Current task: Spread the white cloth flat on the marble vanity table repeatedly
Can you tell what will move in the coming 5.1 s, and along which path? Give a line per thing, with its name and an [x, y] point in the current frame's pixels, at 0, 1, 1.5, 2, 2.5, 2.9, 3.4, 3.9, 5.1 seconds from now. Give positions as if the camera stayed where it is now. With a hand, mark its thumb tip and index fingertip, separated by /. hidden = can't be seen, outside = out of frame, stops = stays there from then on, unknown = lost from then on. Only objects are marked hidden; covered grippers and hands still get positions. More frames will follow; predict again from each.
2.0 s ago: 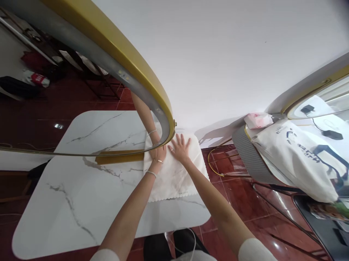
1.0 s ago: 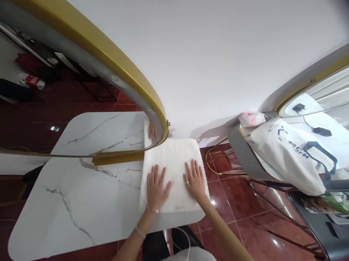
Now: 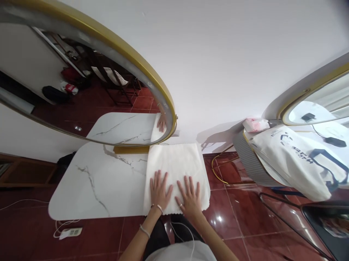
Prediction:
white cloth with scalloped edges: [176, 178] [166, 181] [145, 182] [132, 182] [126, 183] [138, 185] [118, 185] [94, 190] [98, 176]
left hand: [170, 185]/[167, 173] [156, 160]/[151, 150] [141, 161]/[137, 150] [130, 161]/[127, 151] [122, 186]/[120, 174] [134, 189]/[132, 176] [112, 191]/[112, 177] [91, 183]/[93, 171] [100, 158]/[100, 149]
right hand: [177, 196]/[178, 181] [171, 162]/[175, 151] [149, 189]/[150, 176] [135, 193]/[137, 179] [133, 166]/[133, 155] [151, 165]/[151, 155] [132, 167]/[132, 156] [110, 172]/[108, 161] [103, 159]/[107, 150]

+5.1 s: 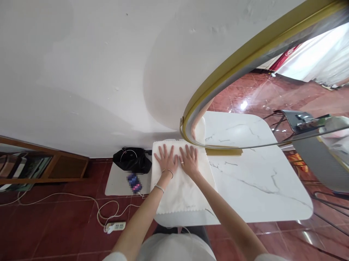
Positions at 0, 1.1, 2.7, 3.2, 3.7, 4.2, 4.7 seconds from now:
white cloth with scalloped edges: [181, 176] [187, 193] hidden [311, 100] outside [328, 80] [307, 107]
left hand: [176, 156]/[173, 146] [174, 202]/[173, 188] unknown
right hand: [180, 157]/[180, 148] [180, 214]/[181, 195] unknown

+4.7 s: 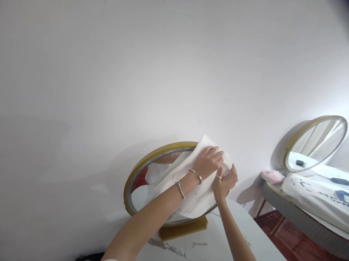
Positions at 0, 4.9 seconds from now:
white cloth with scalloped edges: [195, 180] [223, 219]
left hand: [219, 158]/[220, 158] [217, 232]/[215, 229]
right hand: [221, 168]/[233, 161] [235, 231]/[229, 217]

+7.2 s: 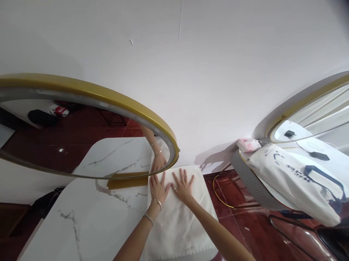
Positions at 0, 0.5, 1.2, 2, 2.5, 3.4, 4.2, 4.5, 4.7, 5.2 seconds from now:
white cloth with scalloped edges: [180, 212] [179, 198] [180, 189] [180, 191] [177, 219] [128, 229] [133, 231] [94, 242] [91, 243] [117, 234]
left hand: [171, 181]/[165, 173] [168, 178]/[167, 172] [173, 174]/[173, 168] [172, 201]/[172, 187] [160, 219]/[161, 206] [115, 196]/[109, 185] [122, 242]/[117, 222] [80, 248]/[79, 229] [76, 251]/[81, 231] [106, 235]/[104, 218]
right hand: [172, 183]/[173, 172] [178, 176]/[182, 165] [188, 169]/[192, 162] [187, 192]/[190, 179] [183, 226]/[184, 208] [131, 232]/[137, 212] [142, 201]/[148, 187] [100, 222]/[102, 204] [94, 225]/[97, 209] [124, 211]/[132, 194]

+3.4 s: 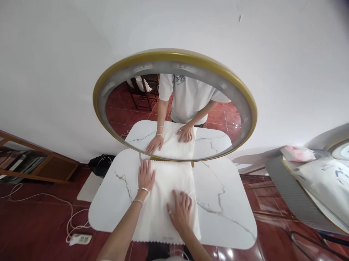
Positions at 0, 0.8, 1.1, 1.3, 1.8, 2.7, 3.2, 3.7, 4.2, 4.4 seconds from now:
white cloth with scalloped edges: [166, 199] [172, 202] [142, 201] [139, 201] [159, 201] [132, 188] [134, 176] [129, 188] [129, 178] [125, 186]
left hand: [154, 170]/[149, 161] [163, 208]/[159, 192] [131, 203]/[130, 188] [128, 204]/[132, 191] [149, 199]/[148, 186] [132, 171]/[132, 161] [132, 159]/[132, 152] [127, 181]/[127, 169] [127, 170]/[127, 160] [116, 191]/[116, 178]
right hand: [169, 203]/[174, 188] [178, 180]/[185, 170] [144, 188]/[147, 174] [139, 189]/[141, 178] [163, 184]/[170, 172] [140, 174]/[145, 163] [136, 157]/[142, 149] [139, 174]/[142, 164] [130, 181]/[134, 170] [120, 198]/[129, 180]

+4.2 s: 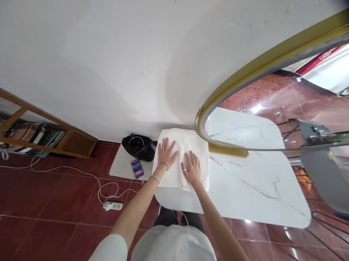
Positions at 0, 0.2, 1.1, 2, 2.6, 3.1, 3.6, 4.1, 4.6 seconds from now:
white cloth with scalloped edges: [181, 159] [180, 168] [218, 189] [189, 170] [197, 171] [293, 194] outside outside outside
left hand: [176, 151]/[175, 141] [169, 171]/[168, 159] [207, 185]/[211, 173] [175, 177]/[175, 168] [180, 161]/[182, 157] [301, 199]/[322, 180] outside outside outside
right hand: [183, 163]/[186, 152] [177, 179]/[183, 163] [217, 194]/[224, 183] [193, 186]/[192, 171] [198, 188]/[196, 173] [259, 185]/[261, 158] unknown

